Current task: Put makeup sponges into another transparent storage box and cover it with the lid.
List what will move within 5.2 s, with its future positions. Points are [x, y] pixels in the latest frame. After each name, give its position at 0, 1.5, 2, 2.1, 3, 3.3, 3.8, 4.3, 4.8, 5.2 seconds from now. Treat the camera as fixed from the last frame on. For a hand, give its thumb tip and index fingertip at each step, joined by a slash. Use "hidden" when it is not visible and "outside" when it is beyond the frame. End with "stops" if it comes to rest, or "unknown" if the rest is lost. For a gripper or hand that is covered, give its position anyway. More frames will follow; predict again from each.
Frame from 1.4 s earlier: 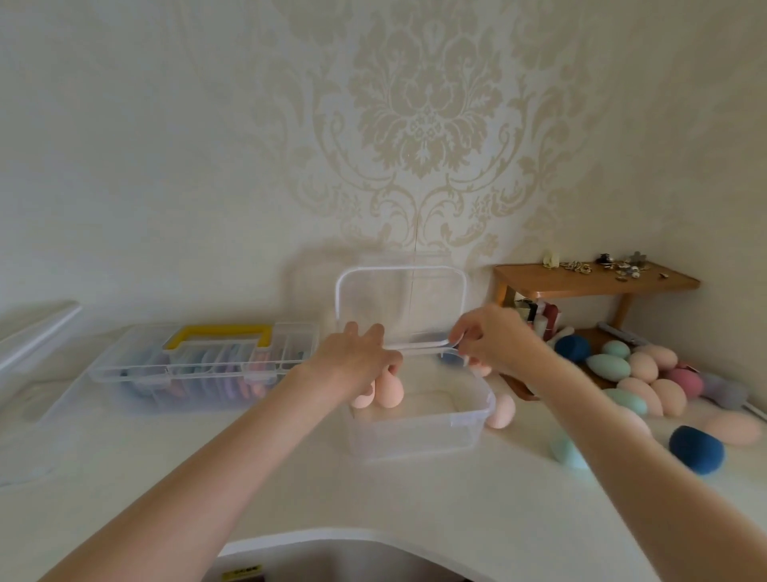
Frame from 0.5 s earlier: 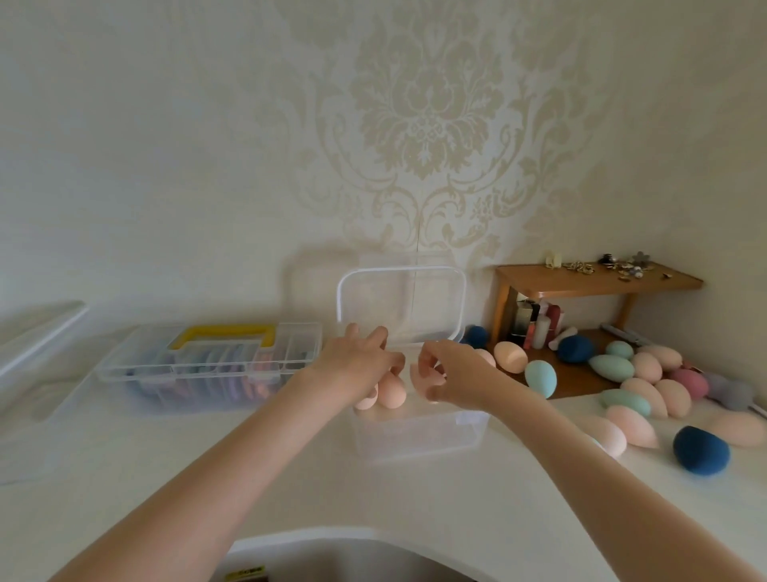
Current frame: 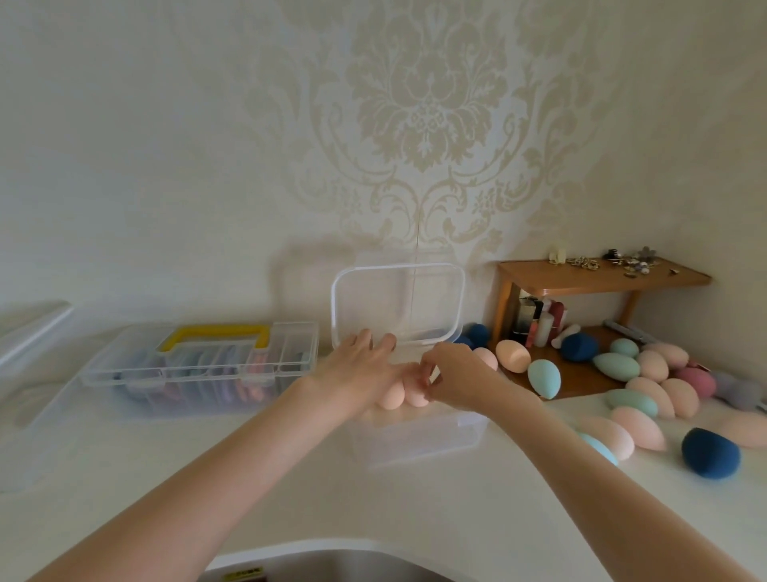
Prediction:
pink makeup sponge: [416, 386] [420, 385] [419, 381] [419, 381] hidden hidden [417, 365] stops
pink makeup sponge: [484, 360] [445, 380] [464, 375] stops
peach makeup sponge: [513, 355] [513, 355] [503, 352] [500, 352] [366, 409] [365, 412] [366, 409] [366, 409] [365, 410] [414, 415]
dark blue makeup sponge: [476, 335] [476, 335] [476, 335] [476, 335] [476, 335] [476, 335] [462, 342] [414, 387] [398, 401] [399, 402]
left hand: [378, 372]/[425, 355] [372, 373]/[421, 360] [372, 371]/[424, 361] [372, 372]/[423, 361] [370, 377]/[406, 356] [381, 410]/[409, 361] [376, 401]/[403, 371] [374, 402]/[403, 372] [402, 402]/[408, 360] [397, 399]/[410, 361]
right hand: [422, 377]/[419, 378] [446, 369]/[443, 366] [501, 355]/[499, 347] [501, 347]/[498, 341] [370, 421]/[374, 408] [373, 421]/[382, 409] [454, 349]/[450, 337] [420, 392]/[413, 376] [403, 397]/[408, 394] [466, 352]/[460, 348]

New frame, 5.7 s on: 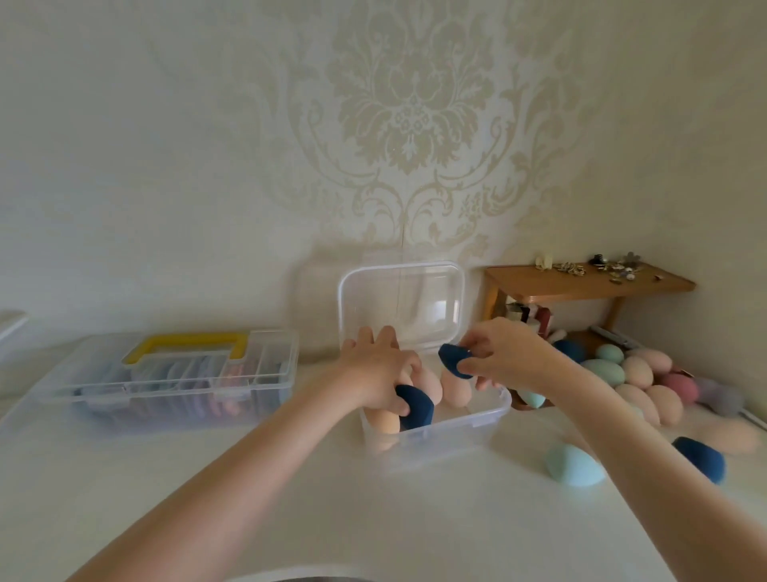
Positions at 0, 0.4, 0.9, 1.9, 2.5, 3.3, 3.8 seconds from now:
dark blue makeup sponge: [413, 407] [417, 409] [420, 413] [422, 413] [421, 401] [425, 397] [427, 395]
dark blue makeup sponge: [455, 360] [439, 402] [452, 411] stops
mint makeup sponge: [533, 397] [533, 397] [538, 389] [507, 431] stops
light blue makeup sponge: [575, 466] [575, 466] [575, 466] [575, 466] [525, 380] [413, 437] [413, 444]
left hand: [409, 404]/[421, 368] [405, 401]/[438, 369] [404, 391]/[441, 383] [422, 393]/[438, 371] [412, 399]/[433, 366] [406, 386]/[418, 368] [427, 384]/[420, 366]
right hand: [453, 365]/[452, 353] [441, 404]/[445, 401] [520, 401]/[518, 374] [486, 381]/[487, 375] [525, 393]/[510, 365] [395, 415]/[415, 416] [468, 364]/[476, 369]

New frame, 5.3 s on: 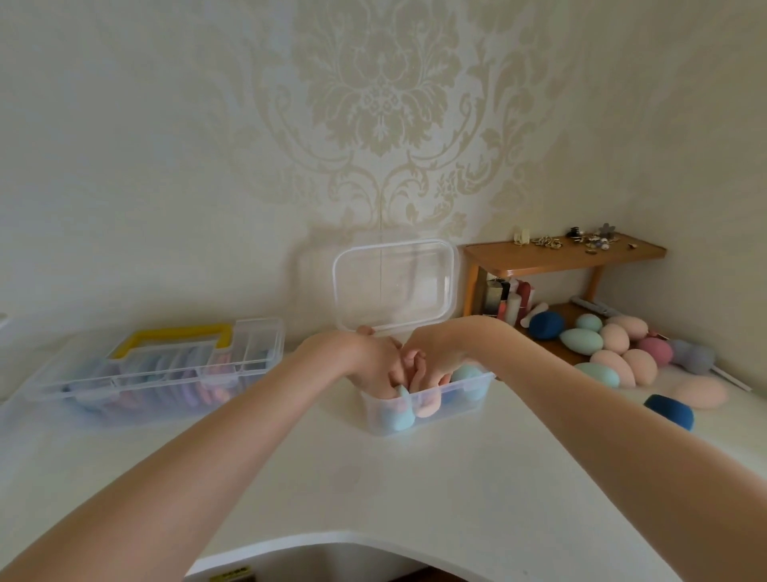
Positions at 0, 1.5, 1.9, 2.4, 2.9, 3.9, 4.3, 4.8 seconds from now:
pink makeup sponge: hidden [534, 323] [459, 362] [451, 403] stops
pale green makeup sponge: [597, 376] [597, 376] [597, 376] [597, 376] [597, 376] [473, 340] [461, 378] [465, 383]
left hand: [407, 401]/[393, 404] [417, 390]/[431, 393] [418, 378]/[431, 389] [412, 379]/[427, 392] [422, 389]/[431, 389] [451, 379]/[465, 385] [442, 384]/[445, 395] [447, 390]/[445, 403]
right hand: [418, 395]/[405, 386] [513, 310]/[501, 307] [441, 345]/[440, 347] [431, 382]/[439, 392] [433, 388]/[435, 389] [469, 346]/[455, 343] [469, 385]/[448, 373] [454, 385]/[474, 385]

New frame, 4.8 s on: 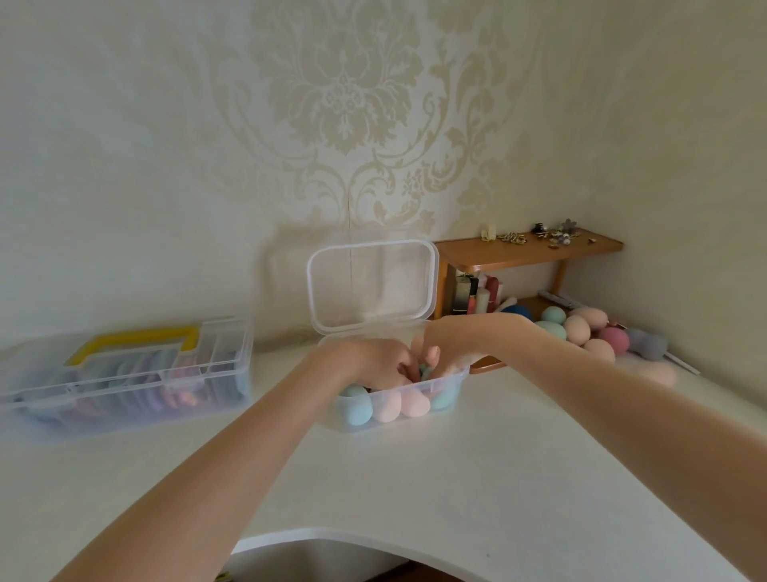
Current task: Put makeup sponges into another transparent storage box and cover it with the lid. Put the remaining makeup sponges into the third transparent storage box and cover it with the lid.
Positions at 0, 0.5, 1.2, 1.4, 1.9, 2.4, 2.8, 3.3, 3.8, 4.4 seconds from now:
clear plastic box with hinged lid: [393, 367] [393, 367] [391, 362] [395, 374] [380, 369] [281, 287] [143, 320] [150, 318] stops
clear plastic box with hinged lid: hidden hidden outside outside outside outside outside outside [324, 481] [443, 424]
left hand: [415, 384]/[414, 398] [419, 367]/[420, 370] [329, 263]/[332, 242] [376, 337]/[365, 332] [369, 394]/[357, 368] [252, 314]/[235, 284] outside outside [243, 289]/[252, 256] [487, 420]/[471, 340]
right hand: [422, 380]/[441, 378] [414, 372]/[426, 360] [404, 266]/[395, 227] [417, 341]/[418, 326] [403, 384]/[399, 358] [308, 309]/[309, 280] [160, 329]/[154, 284] [126, 395]/[112, 338] [400, 285]/[394, 300] [559, 337]/[554, 327]

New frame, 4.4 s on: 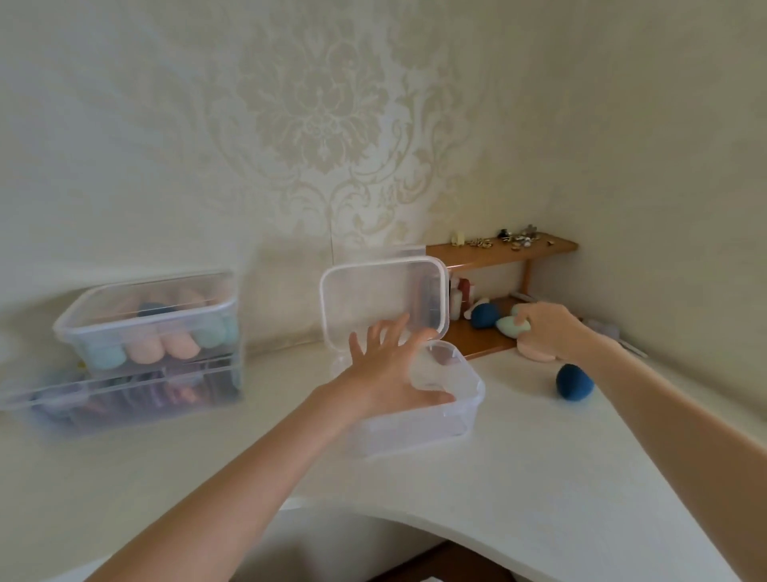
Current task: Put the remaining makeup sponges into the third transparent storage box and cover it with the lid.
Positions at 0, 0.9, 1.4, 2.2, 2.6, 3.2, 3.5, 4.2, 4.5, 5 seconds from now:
clear plastic box with hinged lid: [407, 394] [446, 364] stops
peach makeup sponge: [535, 348] [413, 362] [385, 380] [391, 380] [401, 380] hidden hidden hidden hidden hidden
blue makeup sponge: [484, 316] [484, 316] [484, 316] [462, 325] [427, 370] [431, 373] [429, 372] [435, 371] stops
pale green makeup sponge: [512, 325] [512, 325] [512, 325] [512, 325] [512, 325] [507, 327] [494, 292] [457, 368] [469, 366] [474, 376]
dark blue angled makeup sponge: [574, 382] [574, 382] [574, 382] [574, 382] [574, 382] [574, 382] [574, 382] [573, 387] [572, 389] [483, 351]
left hand: [453, 398]/[440, 331] [416, 379]/[403, 327] [391, 352]/[397, 356] [395, 376]/[398, 357] [405, 372]/[413, 334] [422, 372]/[427, 338] [423, 371]/[428, 339] [429, 369]/[456, 356] [428, 372]/[450, 364] [433, 370]/[480, 361]
right hand: [520, 327]/[516, 320] [398, 357]/[417, 349] [490, 291]/[490, 299] [440, 322]/[460, 307] [419, 369]/[420, 340] [513, 336]/[507, 312] [490, 297]/[494, 280] [480, 340]/[480, 343] [561, 393]/[561, 364] [477, 328]/[471, 339]

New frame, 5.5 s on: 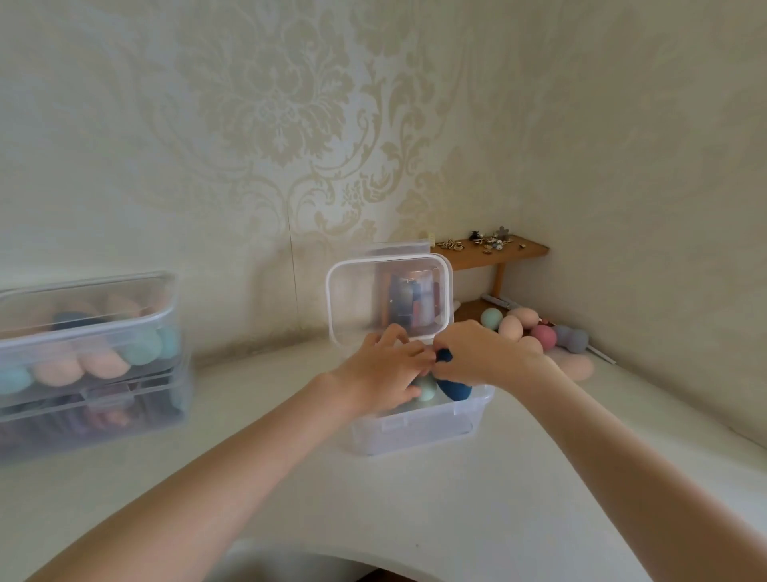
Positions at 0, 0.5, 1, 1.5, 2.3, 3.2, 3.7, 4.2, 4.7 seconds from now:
blue makeup sponge: [405, 391] [404, 395] [404, 399] [403, 401] [400, 387] [399, 387] [398, 386] [401, 388] [393, 377]
dark blue angled makeup sponge: [452, 378] [438, 373] [452, 370] [452, 372] [455, 394] stops
peach makeup sponge: [511, 328] [511, 328] [511, 328] [447, 309] [417, 364] [388, 418] [377, 423] stops
peach makeup sponge: [530, 347] [530, 347] [530, 347] [530, 347] [530, 347] [530, 347] [530, 347] [522, 353] [405, 400]
left hand: [419, 384]/[424, 363] [416, 374]/[432, 339] [422, 378]/[457, 354] [428, 389]/[457, 353] [400, 381]/[389, 351] [407, 402]/[394, 368] [391, 410]/[409, 358] [393, 406]/[417, 365] [392, 403]/[407, 365]
right hand: [434, 367]/[449, 375] [443, 368]/[444, 360] [522, 349]/[523, 334] [456, 308]/[451, 297] [417, 358]/[406, 348] [400, 389]/[385, 388] [401, 371]/[400, 387] [524, 341]/[513, 337] [401, 395]/[397, 390]

